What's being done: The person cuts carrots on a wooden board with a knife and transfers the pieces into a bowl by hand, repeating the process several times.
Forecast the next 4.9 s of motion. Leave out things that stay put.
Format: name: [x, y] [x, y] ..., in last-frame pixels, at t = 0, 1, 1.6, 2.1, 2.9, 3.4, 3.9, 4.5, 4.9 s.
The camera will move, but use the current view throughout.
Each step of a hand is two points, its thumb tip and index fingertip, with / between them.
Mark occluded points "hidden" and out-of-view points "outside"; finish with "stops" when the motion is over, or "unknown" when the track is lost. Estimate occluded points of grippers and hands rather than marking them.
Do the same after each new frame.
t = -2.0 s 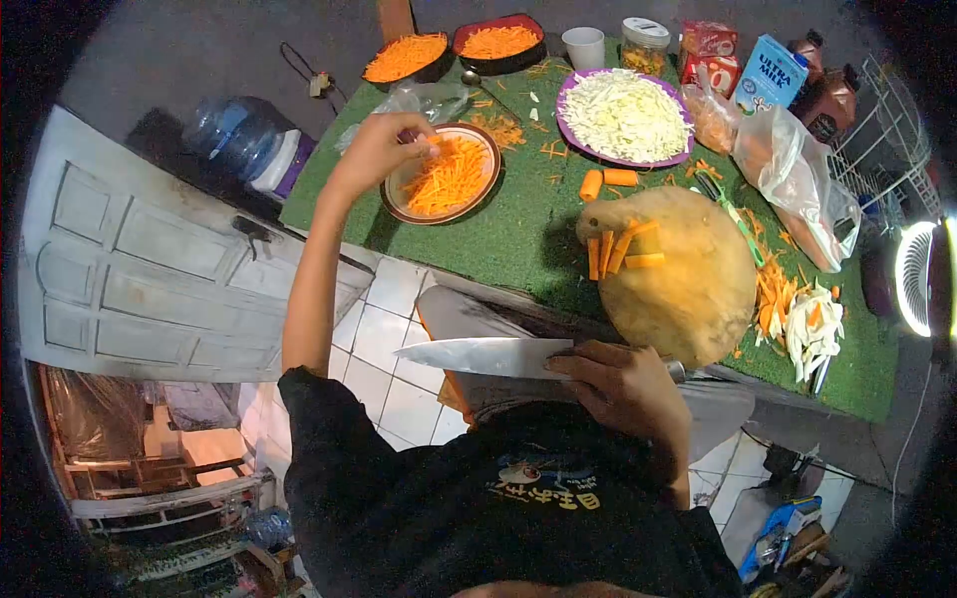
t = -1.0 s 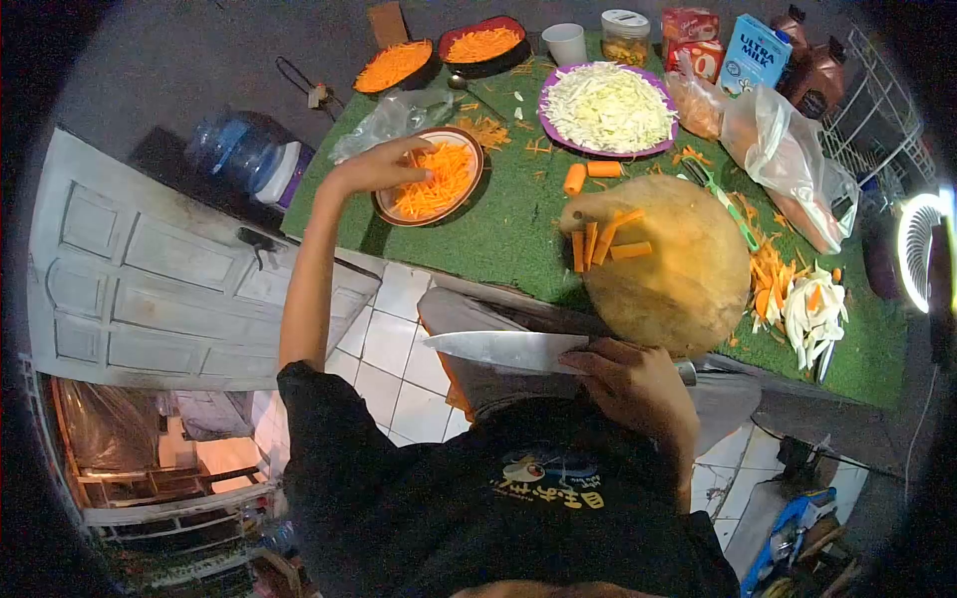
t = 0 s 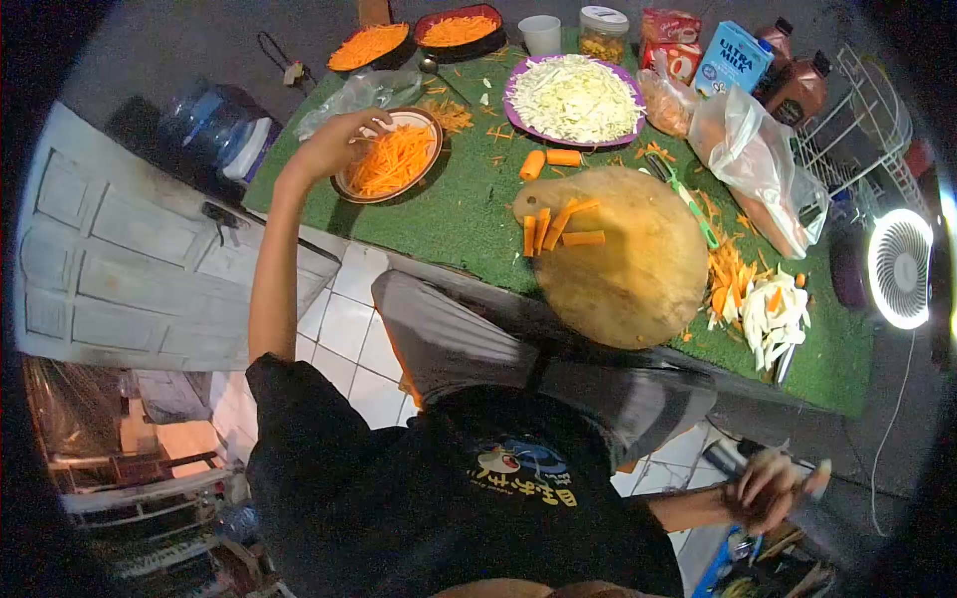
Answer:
large steel kitchen knife: [800, 508] [669, 536] [765, 349] [643, 304] [610, 269] [610, 286] [602, 284] [617, 267] [610, 278]
flat carrot slice: [583, 238] [583, 238] [590, 253] [600, 259] [605, 253] [598, 260] stops
left hand: [368, 149]/[380, 124] [359, 147]/[371, 114] [580, 249]/[598, 222] [587, 268]/[597, 244] [601, 269]/[592, 261] [587, 272]/[588, 257] stops
right hand: [780, 493]/[797, 477] outside [734, 367]/[695, 359] [642, 322]/[665, 287] [607, 351]/[620, 293] [594, 357]/[613, 293] [588, 343]/[598, 297] [598, 336]/[618, 290] [598, 345]/[608, 294]

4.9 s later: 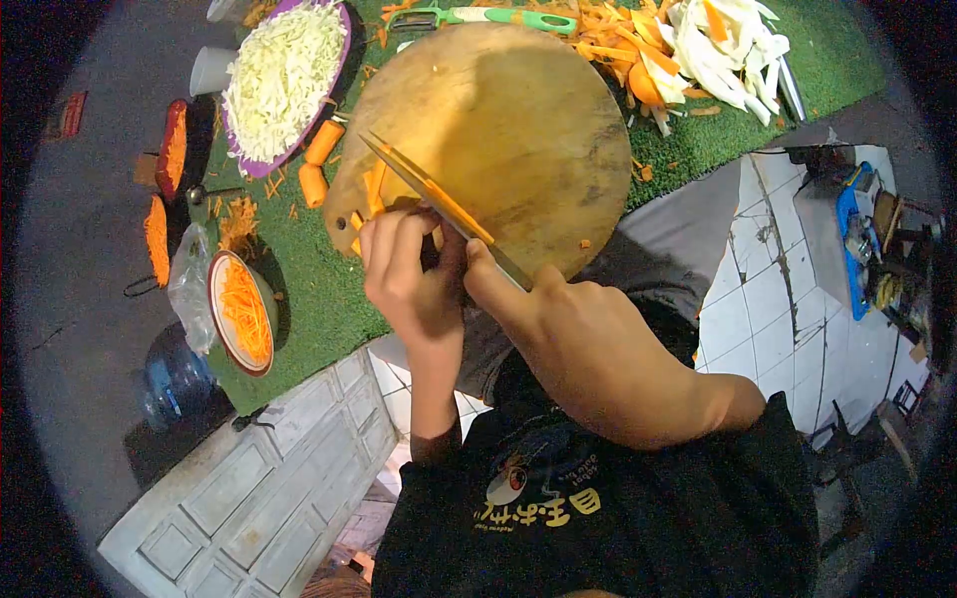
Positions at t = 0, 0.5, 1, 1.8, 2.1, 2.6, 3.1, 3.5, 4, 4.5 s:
large steel kitchen knife: [467, 235] [467, 237] [453, 217] [440, 205] [469, 218] [450, 227] [456, 230] [457, 221] [455, 233] [450, 237]
flat carrot slice: [453, 212] [446, 202] [439, 214] hidden hidden [396, 261] [401, 276] [388, 270] [396, 269] [403, 274]
right hand: [529, 323]/[482, 258] [519, 318]/[478, 266] [529, 308]/[484, 236] [532, 297]/[485, 233] [552, 296]/[508, 233] [529, 297]/[490, 234] [534, 312]/[504, 257] [527, 304]/[489, 247] [522, 308]/[489, 247] [517, 310]/[488, 260]

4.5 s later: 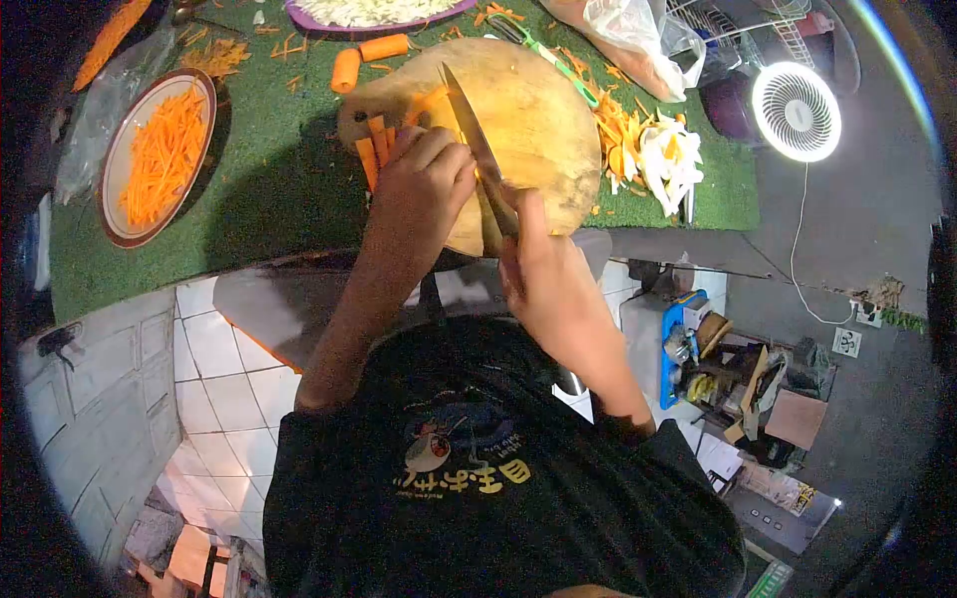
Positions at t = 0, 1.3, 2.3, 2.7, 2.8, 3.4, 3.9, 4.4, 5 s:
large steel kitchen knife: [490, 176] [528, 157] [558, 216] [504, 327] [502, 327] [466, 349] [449, 339] stops
flat carrot slice: [477, 173] [482, 157] [524, 159] [512, 172] [505, 172] hidden hidden hidden hidden
left hand: [470, 170]/[460, 168] [466, 172]/[463, 161] [508, 189]/[506, 173] [501, 167]/[512, 151] [490, 168]/[504, 149] [478, 172]/[477, 155] [151, 128]/[144, 114] [179, 162]/[169, 105] [138, 124]/[143, 85]
right hand: [509, 257]/[517, 205] [536, 212]/[549, 154] [585, 265]/[559, 229] [561, 342]/[518, 337] [560, 341]/[517, 333] [535, 345]/[498, 345] [510, 340]/[484, 336] stops

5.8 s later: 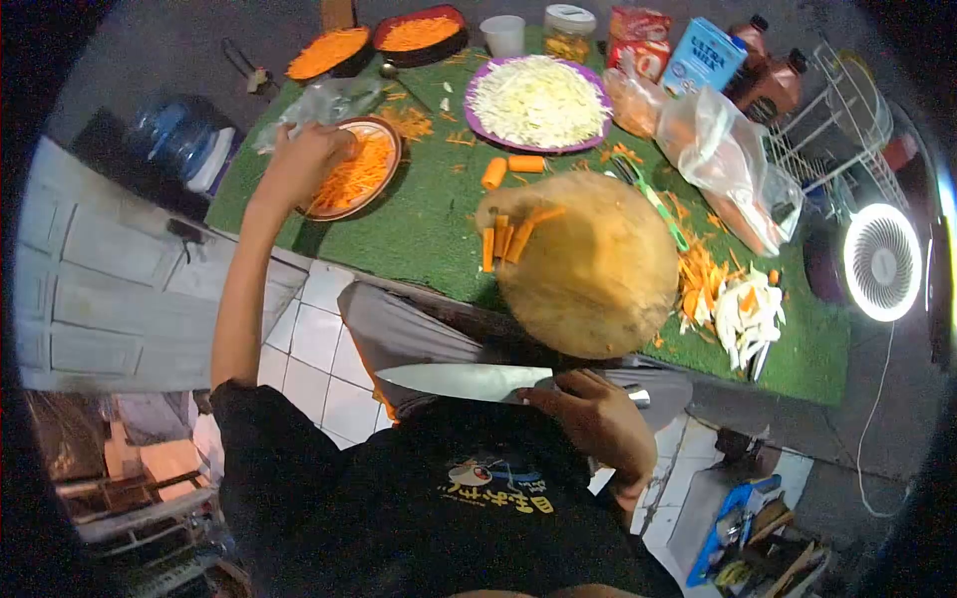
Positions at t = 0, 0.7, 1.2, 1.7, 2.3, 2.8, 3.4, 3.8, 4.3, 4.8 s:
large steel kitchen knife: [505, 384] [724, 336] [682, 323] [630, 320] [599, 308] [593, 300] [590, 299] [604, 268] [600, 286] [596, 274]
flat carrot slice: [549, 214] [548, 210] [587, 279] [583, 286] [587, 297] [584, 286] [582, 287] [587, 268] [580, 287] [583, 276]
left hand: [350, 153]/[350, 148] [545, 216]/[529, 207] [592, 284]/[559, 287] [572, 291]/[585, 275] [577, 295]/[583, 285] [572, 296]/[571, 287] stops
right hand: [553, 408]/[533, 393] [693, 389]/[717, 362] [678, 362]/[704, 326] [621, 349]/[648, 317] [585, 369]/[605, 331] [569, 385]/[591, 334] [562, 377]/[582, 333] [569, 328]/[594, 288] [566, 352]/[593, 309] [565, 328]/[585, 295]

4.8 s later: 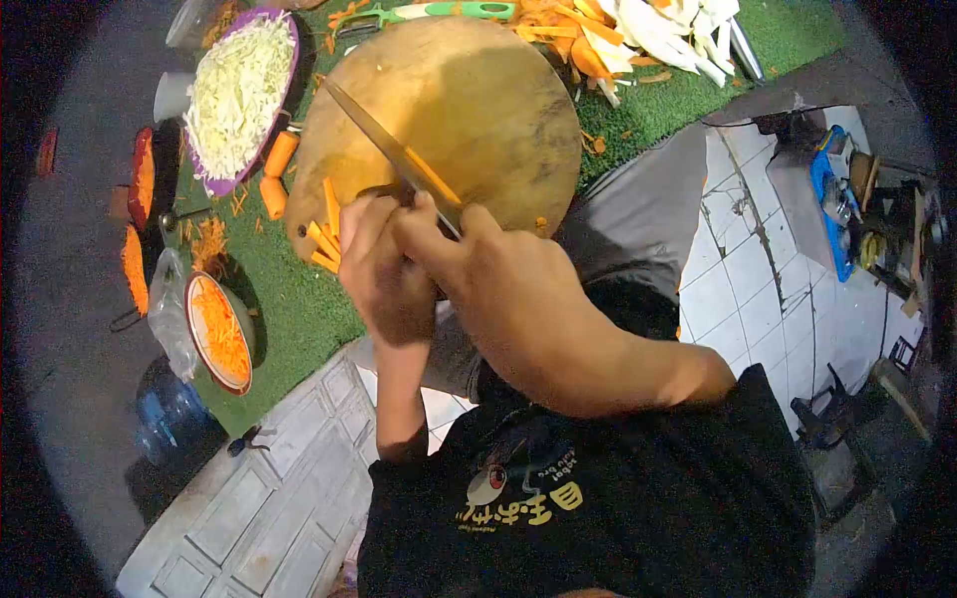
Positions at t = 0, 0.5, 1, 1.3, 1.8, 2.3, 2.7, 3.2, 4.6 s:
large steel kitchen knife: [419, 179] [481, 168] [531, 166] [526, 180] [573, 96] [468, 109] [438, 141] [323, 255] [428, 379]
flat carrot slice: [432, 176] [434, 190] [449, 204] [449, 203] [460, 265] [456, 270] [471, 305] hidden hidden
left hand: [432, 223]/[411, 212] [432, 210]/[423, 188] [426, 206]/[428, 176] [440, 207]/[424, 183] [448, 280]/[429, 259] [459, 315]/[432, 267] [444, 311]/[447, 283] [189, 383]/[181, 375] [216, 336]/[203, 320]
right hand: [458, 271]/[434, 217] [516, 215]/[485, 141] [570, 216]/[555, 148] [556, 224]/[543, 144] [590, 157]/[609, 70] [554, 204]/[493, 158] [533, 230]/[481, 189] [436, 285]/[360, 284] [511, 370]/[458, 375]

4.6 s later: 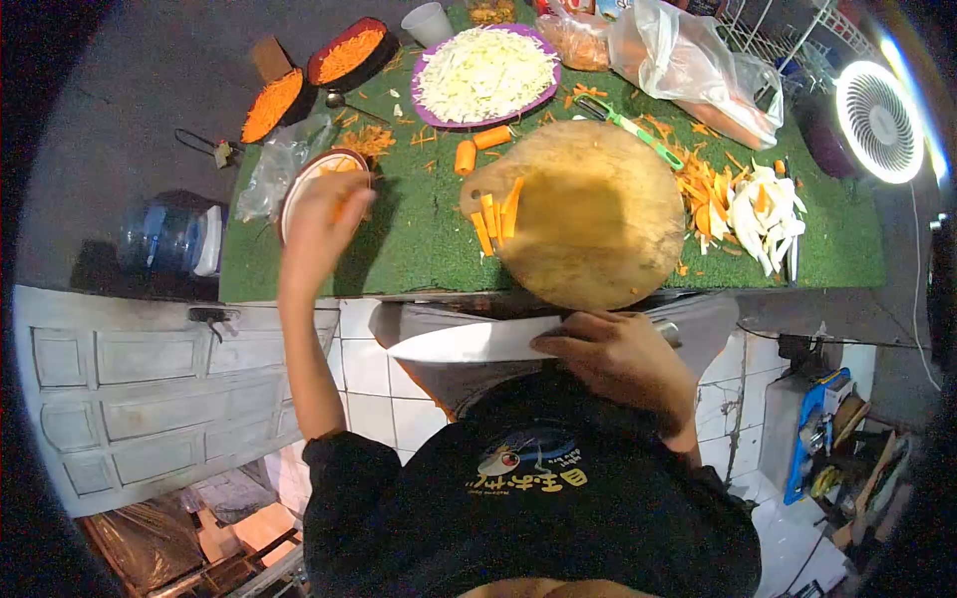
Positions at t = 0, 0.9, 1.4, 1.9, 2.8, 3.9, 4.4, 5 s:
large steel kitchen knife: [516, 339] [674, 242] [699, 246] [653, 255] [619, 248] [606, 248] [604, 208] [609, 242]
flat carrot slice: [481, 233] [524, 205] [588, 224] [597, 231] [598, 222] [596, 217] [597, 224] hidden
left hand: [364, 199]/[359, 182] [502, 210]/[492, 209] [575, 227]/[559, 223] [585, 246]/[595, 226] [593, 242]/[585, 236] stops
right hand: [574, 365]/[544, 346] [687, 318]/[696, 277] [686, 301]/[706, 262] [648, 304]/[661, 252] [622, 301]/[628, 254] [616, 302]/[616, 257] [612, 236]/[610, 196] [617, 280]/[619, 238]

